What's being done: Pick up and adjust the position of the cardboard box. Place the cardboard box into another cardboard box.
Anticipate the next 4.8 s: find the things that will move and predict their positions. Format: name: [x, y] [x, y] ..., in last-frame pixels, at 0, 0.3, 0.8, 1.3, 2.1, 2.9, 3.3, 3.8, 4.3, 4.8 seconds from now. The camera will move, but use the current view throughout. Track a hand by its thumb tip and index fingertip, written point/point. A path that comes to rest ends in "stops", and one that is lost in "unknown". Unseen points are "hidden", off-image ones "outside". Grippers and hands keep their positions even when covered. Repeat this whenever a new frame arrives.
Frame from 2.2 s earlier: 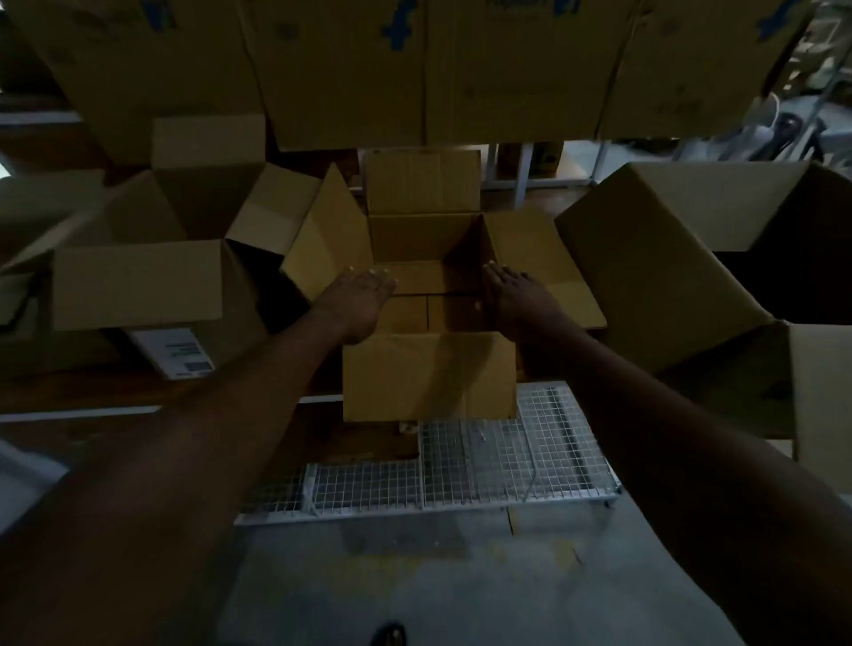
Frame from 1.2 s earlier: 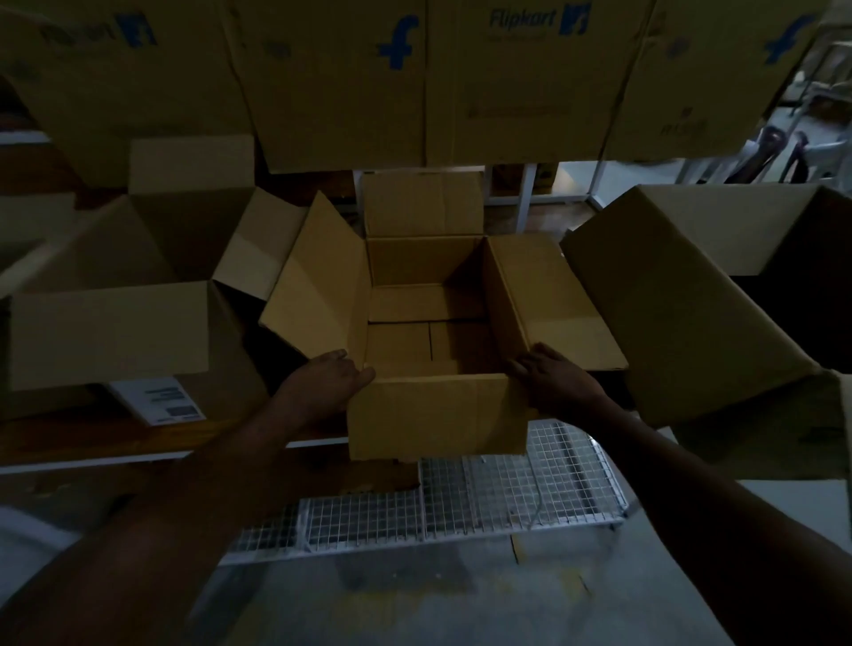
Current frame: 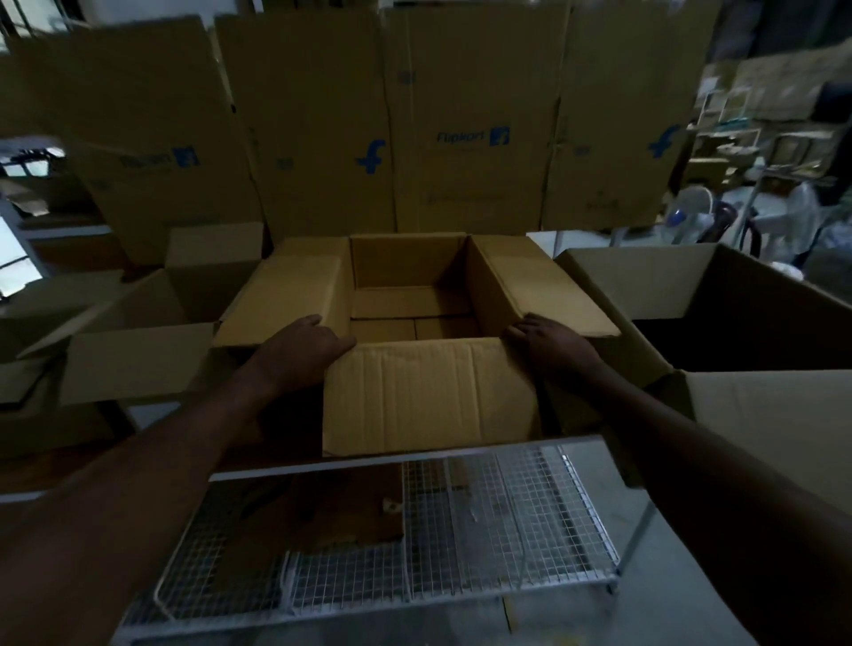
shallow brown cardboard box: [415, 317] [492, 268] outside outside outside outside outside outside [576, 282] [576, 282]
left hand: [341, 363]/[353, 338] [351, 318]/[369, 292] [570, 264]/[583, 246] [783, 302]/[805, 268] [780, 302]/[786, 276] [694, 355]/[701, 353] [782, 365]/[725, 383] [723, 345]/[681, 330] [276, 342]/[276, 345] [89, 331]/[88, 337]
right hand: [519, 349]/[505, 327] [592, 293]/[578, 275] outside outside outside outside outside [760, 320]/[765, 332] [361, 261]/[370, 290] [137, 311]/[173, 321]

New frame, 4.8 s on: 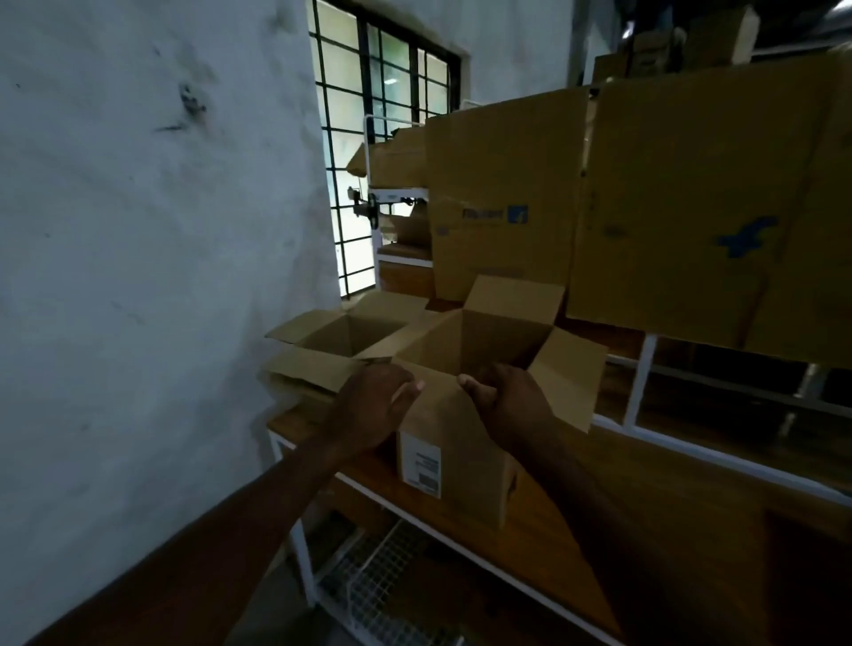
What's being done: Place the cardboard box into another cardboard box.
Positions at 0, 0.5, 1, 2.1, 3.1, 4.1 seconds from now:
cardboard box with white label: [473, 393] [465, 374] [446, 369] outside hidden hidden
left hand: [421, 379]/[414, 379] [434, 380]/[415, 371] [421, 385]/[425, 369] outside unknown
right hand: [463, 373]/[481, 386] [458, 384]/[482, 399] [465, 396]/[474, 388] outside unknown

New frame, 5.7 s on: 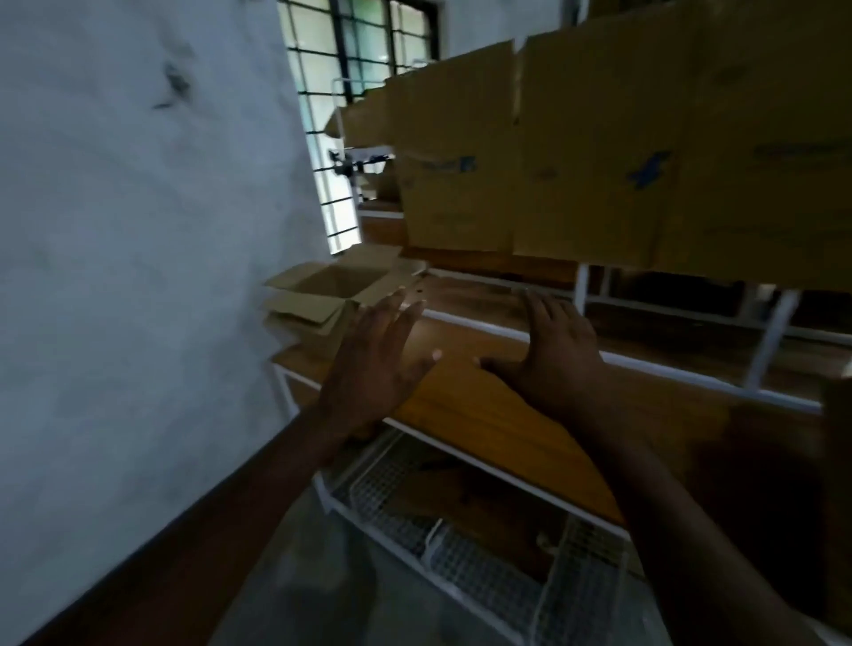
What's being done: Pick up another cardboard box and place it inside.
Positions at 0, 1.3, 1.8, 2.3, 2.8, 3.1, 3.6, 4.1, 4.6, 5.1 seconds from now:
small plain cardboard box: [339, 296] [328, 275] [318, 275] [312, 272] [323, 217] [355, 201] [469, 182] outside outside hidden
left hand: [437, 352]/[420, 306] [298, 278]/[296, 275] [304, 293]/[310, 300] [301, 299]/[312, 292] [327, 254]/[322, 249] [359, 243]/[353, 236] [454, 238]/[460, 228] [825, 187]/[767, 187] outside unknown
right hand: [481, 357]/[528, 291] [313, 288]/[331, 278] [315, 294]/[331, 302] [321, 303]/[330, 303] [339, 252]/[347, 251] [381, 252]/[389, 245] [511, 265]/[530, 251] outside unknown

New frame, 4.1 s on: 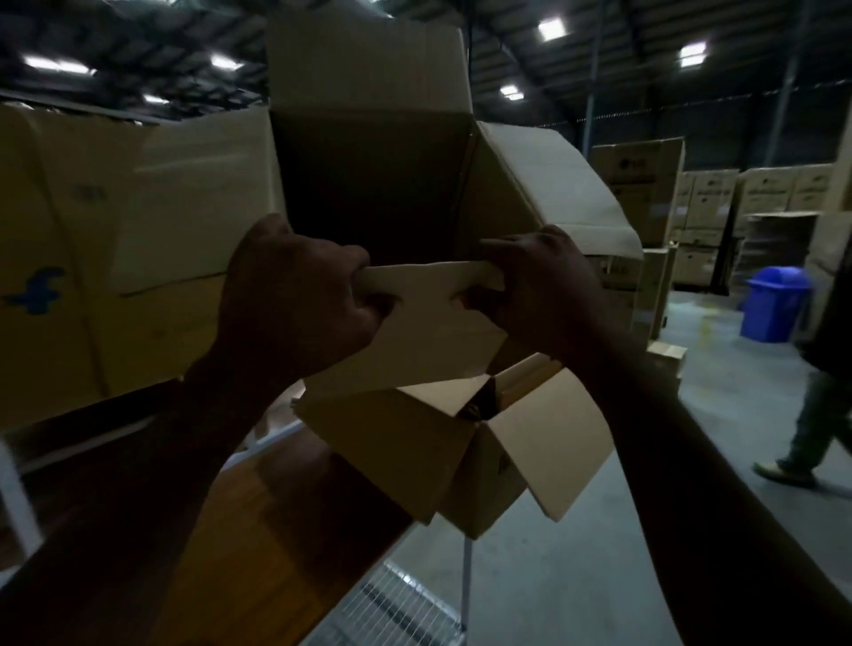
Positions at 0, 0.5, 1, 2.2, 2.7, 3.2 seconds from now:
small plain cardboard box: [386, 233] [466, 212] [527, 227] [510, 300] [496, 337] [492, 341]
left hand: [397, 283]/[349, 288] [481, 241]/[446, 239] [539, 254]/[513, 256] [525, 286]/[495, 307] [505, 332]/[494, 355] [502, 350]/[490, 372]
right hand: [460, 289]/[469, 266] [512, 247]/[516, 231] [553, 254]/[555, 243] [528, 291]/[521, 293] [512, 325]/[518, 344] [512, 339]/[524, 354]

